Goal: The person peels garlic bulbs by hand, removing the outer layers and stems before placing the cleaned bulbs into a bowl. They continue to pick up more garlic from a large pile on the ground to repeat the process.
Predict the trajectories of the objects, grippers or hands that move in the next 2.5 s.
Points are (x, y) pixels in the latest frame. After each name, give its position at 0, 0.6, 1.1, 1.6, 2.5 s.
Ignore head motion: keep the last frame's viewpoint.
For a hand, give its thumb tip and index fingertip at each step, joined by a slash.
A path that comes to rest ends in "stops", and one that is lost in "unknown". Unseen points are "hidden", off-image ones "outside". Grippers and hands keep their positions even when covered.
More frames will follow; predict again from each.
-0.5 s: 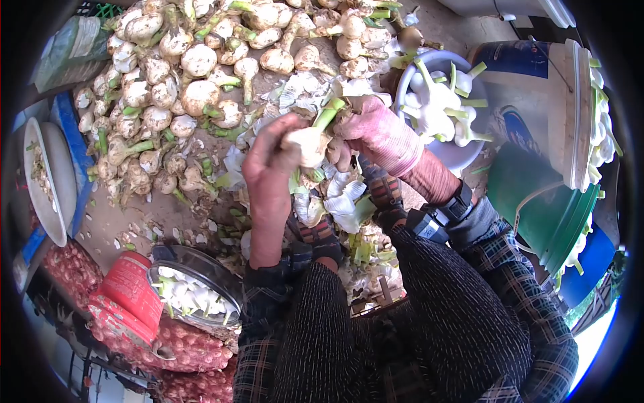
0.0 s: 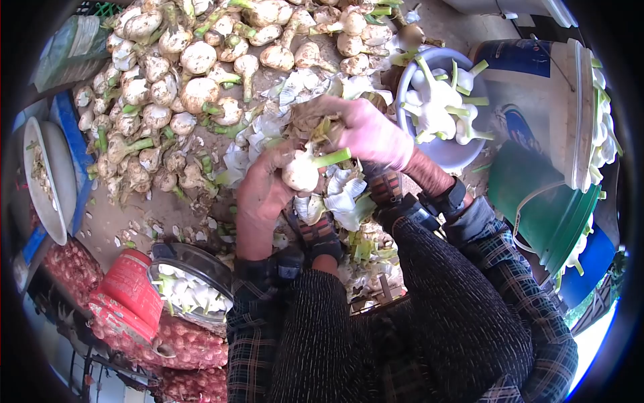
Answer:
garlic bulb with green stem: (301, 173) (311, 151) (339, 109) (311, 115) (315, 122)
left hand: (282, 150)/(302, 145) (287, 130)/(287, 111) (314, 187)/(312, 184) (310, 129)/(304, 113) (294, 138)/(292, 119)
right hand: (324, 135)/(312, 120) (331, 134)/(328, 142) (371, 93)/(353, 98) (342, 121)/(332, 111) (345, 129)/(334, 115)

